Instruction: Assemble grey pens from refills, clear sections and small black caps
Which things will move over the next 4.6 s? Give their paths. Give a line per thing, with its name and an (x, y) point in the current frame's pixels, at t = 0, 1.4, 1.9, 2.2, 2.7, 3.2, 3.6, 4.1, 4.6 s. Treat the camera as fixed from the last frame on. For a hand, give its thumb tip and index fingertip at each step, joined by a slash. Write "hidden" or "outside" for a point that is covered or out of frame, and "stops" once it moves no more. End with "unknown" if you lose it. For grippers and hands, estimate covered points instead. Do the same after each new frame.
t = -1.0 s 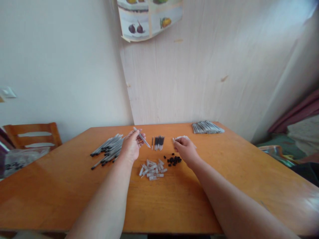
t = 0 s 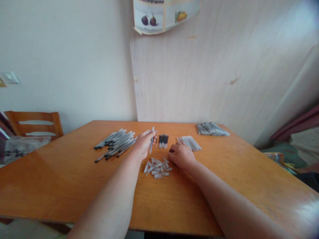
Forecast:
grey pen barrel: (152, 140) (166, 145) stops
left hand: (157, 132)/(158, 133) (175, 146)/(176, 149) (174, 145)/(175, 146) (174, 145)/(175, 147) (174, 147)/(175, 150) stops
right hand: (171, 153)/(171, 153) (179, 140)/(178, 139) (180, 138)/(182, 140) (180, 139)/(179, 139) (178, 141)/(179, 141) (177, 142)/(178, 141) (177, 142)/(178, 141) (178, 140)/(178, 141) (178, 142)/(178, 144)

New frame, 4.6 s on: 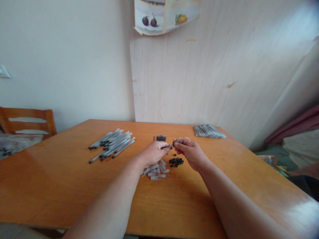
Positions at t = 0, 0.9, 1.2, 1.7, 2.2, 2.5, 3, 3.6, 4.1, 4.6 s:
right hand: (175, 144)/(175, 146) (175, 141)/(180, 153) (176, 142)/(175, 149) (175, 142)/(179, 153) (176, 142)/(179, 149) (176, 141)/(179, 150) (177, 140)/(179, 147) (181, 137)/(180, 145) stops

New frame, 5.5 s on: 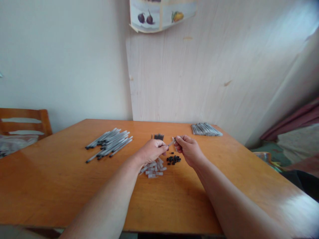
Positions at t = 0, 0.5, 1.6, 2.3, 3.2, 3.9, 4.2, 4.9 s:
grey pen barrel: (167, 146) (167, 146) (155, 137) (153, 136) (152, 135) (156, 136) stops
small black cap: (175, 140) (175, 139) (156, 124) (153, 123) (143, 125) (146, 126) (145, 127) (144, 128)
clear pen section: hidden hidden hidden (164, 168) (166, 152) (165, 146) (166, 145) (167, 142)
left hand: (169, 147)/(167, 153) (169, 147)/(168, 152) (158, 136)/(158, 138) (156, 135)/(156, 137) (156, 133)/(154, 135) (159, 135)/(157, 136) stops
right hand: (176, 136)/(178, 142) (177, 136)/(176, 142) (167, 172)/(166, 169) (169, 169)/(168, 170) (167, 153)/(166, 154) (166, 148)/(166, 150) (166, 147)/(166, 147) (168, 144)/(167, 145)

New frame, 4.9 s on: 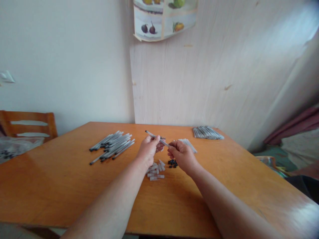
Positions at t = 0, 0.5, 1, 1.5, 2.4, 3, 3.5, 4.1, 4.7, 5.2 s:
grey pen barrel: (157, 138) (157, 140) (157, 139) (156, 138) (165, 134) (196, 136) (212, 147) stops
small black cap: (146, 131) (146, 133) (146, 134) (145, 131) (154, 125) (189, 129) (205, 140) (205, 140) (205, 140) hidden
clear pen section: (168, 145) (169, 145) (168, 144) (168, 143) (175, 142) hidden hidden hidden hidden hidden
left hand: (160, 136)/(159, 139) (160, 137)/(160, 139) (160, 137)/(160, 139) (161, 134)/(159, 137) (158, 134)/(155, 136) (152, 133)/(149, 133) stops
right hand: (169, 147)/(169, 148) (169, 147)/(168, 147) (169, 146)/(168, 147) (169, 146)/(168, 145) (175, 143)/(175, 146) (203, 142)/(204, 145) (219, 153)/(219, 155) (217, 155)/(218, 156) (216, 155)/(218, 157) (216, 156)/(208, 148)

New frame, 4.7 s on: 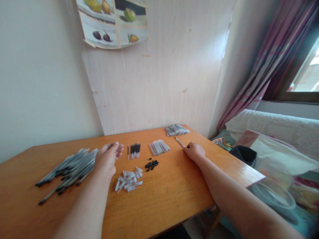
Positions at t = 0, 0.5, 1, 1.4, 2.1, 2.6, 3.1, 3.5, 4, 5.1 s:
grey pen barrel: (180, 143) (180, 143) (182, 149) (186, 151) (186, 147) (181, 144) stops
small black cap: (175, 137) hidden hidden hidden (192, 154) (189, 153) (187, 151) stops
clear pen section: hidden hidden hidden (180, 148) (181, 142) (177, 139) stops
right hand: (185, 148)/(187, 149) (186, 149)/(179, 144) (183, 149)/(182, 148) (190, 152)/(193, 150) (191, 148)/(193, 149) (186, 150)/(189, 151) (188, 145)/(190, 150) (190, 142)/(191, 147) (187, 141)/(188, 148) (160, 151)/(161, 153)

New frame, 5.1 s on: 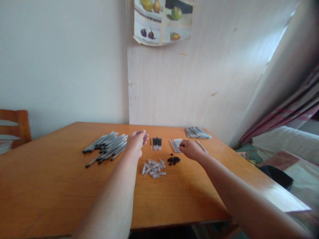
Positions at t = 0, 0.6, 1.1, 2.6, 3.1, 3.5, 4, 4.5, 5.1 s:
grey pen barrel: (172, 146) (171, 143) (168, 144) (140, 132) (137, 133) (136, 133) (135, 135) (144, 137) (150, 142)
black pen refill: (151, 143) (151, 143) (151, 143) (151, 143) (150, 142) (149, 140) (148, 138) (158, 141) (161, 136)
left hand: (147, 131)/(144, 133) (146, 131)/(144, 133) (148, 132)/(147, 134) (142, 133)/(144, 134) (141, 132)/(142, 134) (141, 132)/(141, 133) (144, 135)/(142, 136) (152, 133)/(151, 137) (154, 133)/(156, 135)
right hand: (182, 148)/(182, 151) (175, 149)/(176, 149) (173, 149)/(175, 148) (160, 144)/(161, 146) unknown

